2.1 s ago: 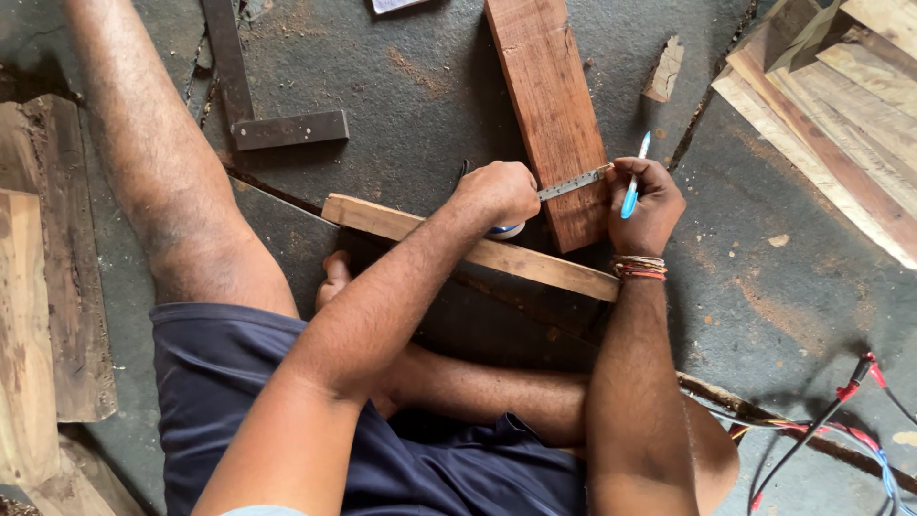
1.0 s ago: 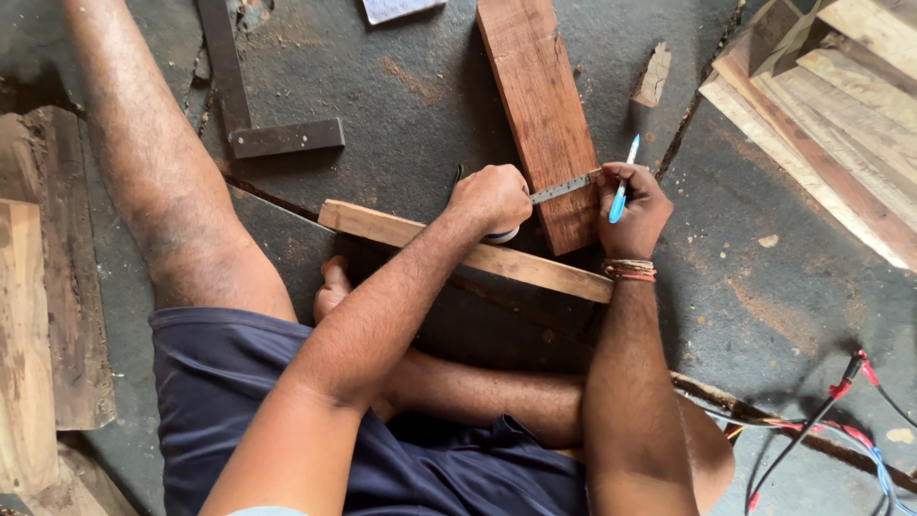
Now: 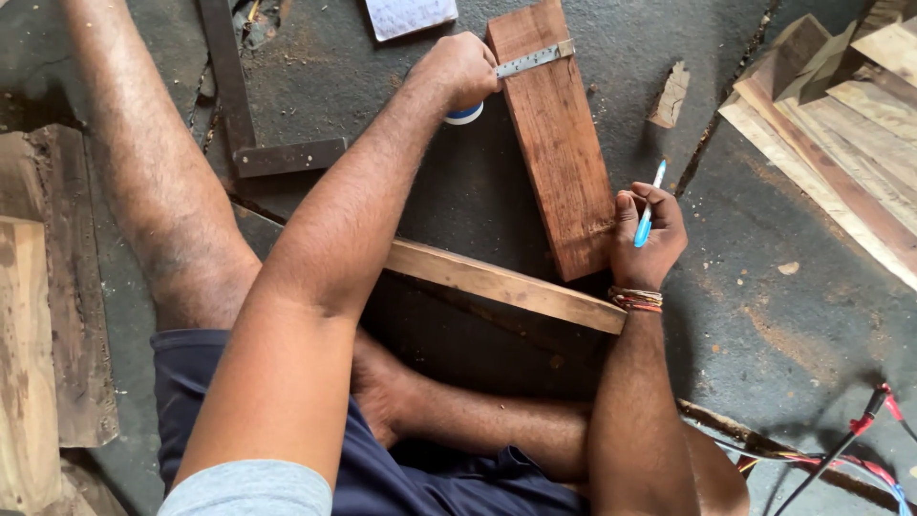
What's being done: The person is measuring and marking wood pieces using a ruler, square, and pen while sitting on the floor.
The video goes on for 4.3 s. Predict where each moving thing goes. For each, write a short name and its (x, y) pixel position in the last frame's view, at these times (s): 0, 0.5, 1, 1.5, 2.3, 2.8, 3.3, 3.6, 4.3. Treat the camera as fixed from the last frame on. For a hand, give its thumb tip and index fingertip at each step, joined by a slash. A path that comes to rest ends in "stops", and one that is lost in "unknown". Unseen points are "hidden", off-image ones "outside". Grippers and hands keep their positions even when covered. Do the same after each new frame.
blue and white pen: (651, 204) (647, 202) (648, 202) (645, 198) (645, 254) (655, 296) (637, 239) (608, 201) (636, 170)
reddish wooden block: (553, 140) (553, 140) (553, 140) (553, 140) (553, 140) (553, 140) (553, 140) (543, 130) (523, 172)
left hand: (496, 85)/(499, 73) (478, 84)/(488, 71) (483, 86)/(492, 74) (479, 50)/(488, 65) (278, 176)/(282, 180) (300, 205)/(300, 191) (292, 210)/(302, 194) (307, 215)/(315, 201) (294, 215)/(299, 205)
right hand: (622, 195)/(635, 189) (620, 193)/(633, 187) (621, 195)/(634, 188) (619, 194)/(632, 184) (609, 255)/(631, 236) (618, 290)/(642, 272) (601, 239)/(628, 220) (538, 226)/(610, 184) (569, 257)/(605, 198)

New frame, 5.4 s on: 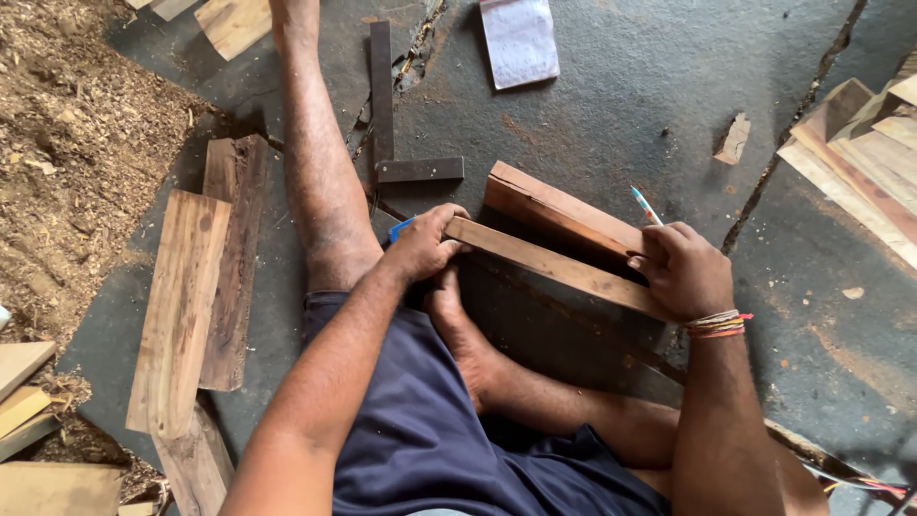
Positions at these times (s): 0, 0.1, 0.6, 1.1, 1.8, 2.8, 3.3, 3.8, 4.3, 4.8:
blue and white pen: (652, 215) (651, 215) (654, 212) (751, 240) (737, 309) (722, 277) (703, 266) (701, 274) (720, 248) (724, 255)
reddish wooden block: (570, 218) (569, 218) (569, 218) (589, 228) (601, 241) (597, 237) (585, 230) (586, 237) (605, 222) (603, 225)
light brown wooden plank: (559, 268) (558, 267) (557, 263) (572, 266) (576, 268) (575, 265) (573, 248) (574, 258) (600, 258) (598, 258)
left hand: (467, 247)/(465, 217) (468, 246)/(465, 217) (467, 245)/(467, 214) (476, 247)/(471, 175) (500, 232)/(499, 173) (502, 223)/(498, 181) (507, 224)/(497, 168) (504, 237)/(512, 182) (508, 233)/(516, 191) (504, 238)/(511, 191)
right hand: (629, 261)/(645, 236) (629, 260)/(645, 233) (639, 246)/(645, 233) (684, 271)/(720, 234) (678, 331)/(726, 290) (654, 333)/(700, 260) (669, 305)/(697, 248) (643, 310)/(678, 267) (670, 300)/(700, 244) (661, 306)/(699, 245)

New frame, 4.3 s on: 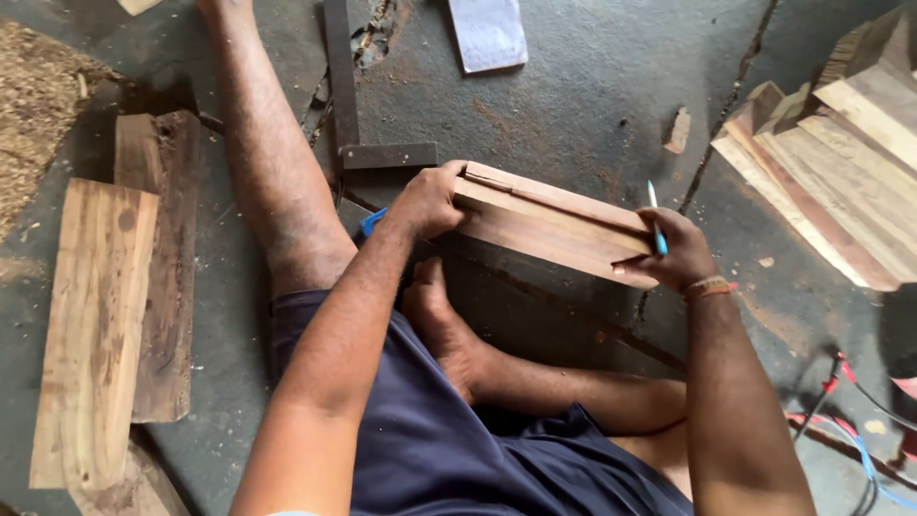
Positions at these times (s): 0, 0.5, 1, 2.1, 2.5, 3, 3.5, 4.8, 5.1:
blue and white pen: (656, 218) (660, 224) (648, 253) (692, 240) (686, 236) (684, 237) (687, 234) (694, 260) (702, 267)
reddish wooden block: (556, 198) (554, 201) (552, 225) (591, 203) (590, 204) (588, 205) (597, 186) (617, 163) (611, 162)
light brown wooden plank: (549, 232) (546, 233) (537, 247) (544, 251) (545, 284) (554, 285) stops
left hand: (467, 212)/(472, 167) (462, 217)/(467, 168) (466, 230)/(469, 173) (457, 214)/(442, 196) (465, 231)/(450, 203) (474, 234)/(450, 206) (474, 235)/(456, 216) (564, 178)/(536, 122) (558, 167)/(553, 138)
right hand: (616, 268)/(638, 215) (608, 274)/(639, 216) (597, 292)/(638, 244) (653, 249)/(675, 235) (646, 243)/(669, 235) (647, 243)/(670, 233) (651, 237)/(673, 226) (658, 265)/(670, 249) (676, 258)/(682, 252)

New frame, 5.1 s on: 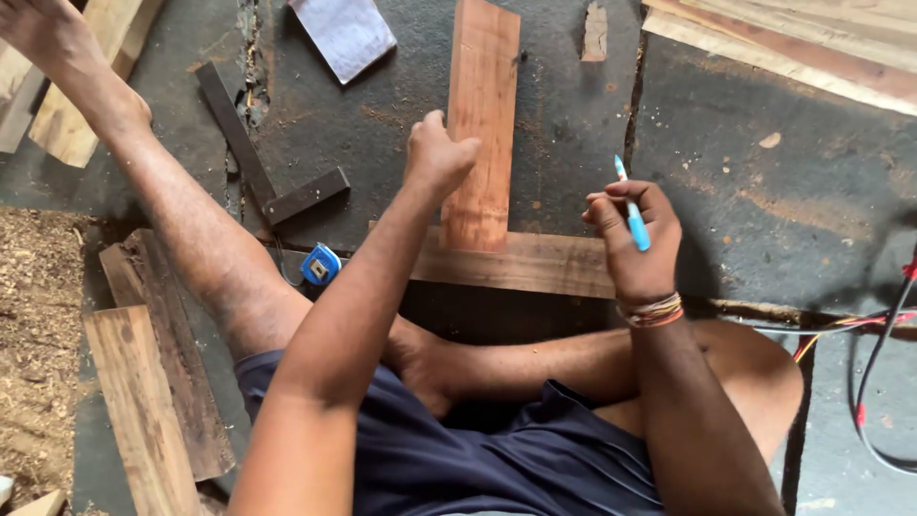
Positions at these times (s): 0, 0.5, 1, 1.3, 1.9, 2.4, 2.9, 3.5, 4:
blue and white pen: (630, 204) (764, 188) (651, 219) (629, 228) (670, 265) (663, 246) (660, 241) (614, 239) (615, 246)
reddish wooden block: (481, 126) (519, 169) (468, 198) stops
light brown wooden plank: (491, 261) (491, 261) (491, 261) (486, 249) (503, 255) (509, 257) (505, 257) (480, 255) (481, 260)
left hand: (459, 141)/(449, 110) (489, 155)/(512, 145) (339, 225)/(339, 208) (397, 230)/(371, 211) (385, 242)/(370, 219) (407, 237)/(389, 217) (408, 238)/(391, 214) (390, 229)/(373, 208) (387, 231)/(369, 210)
right hand: (595, 203)/(604, 192) (726, 181)/(747, 169) (595, 236)/(640, 210) (581, 241)/(627, 213) (629, 248)/(661, 236) (637, 241)/(654, 227) (642, 235)/(651, 225) (591, 246)/(605, 228) (591, 248)/(601, 232)

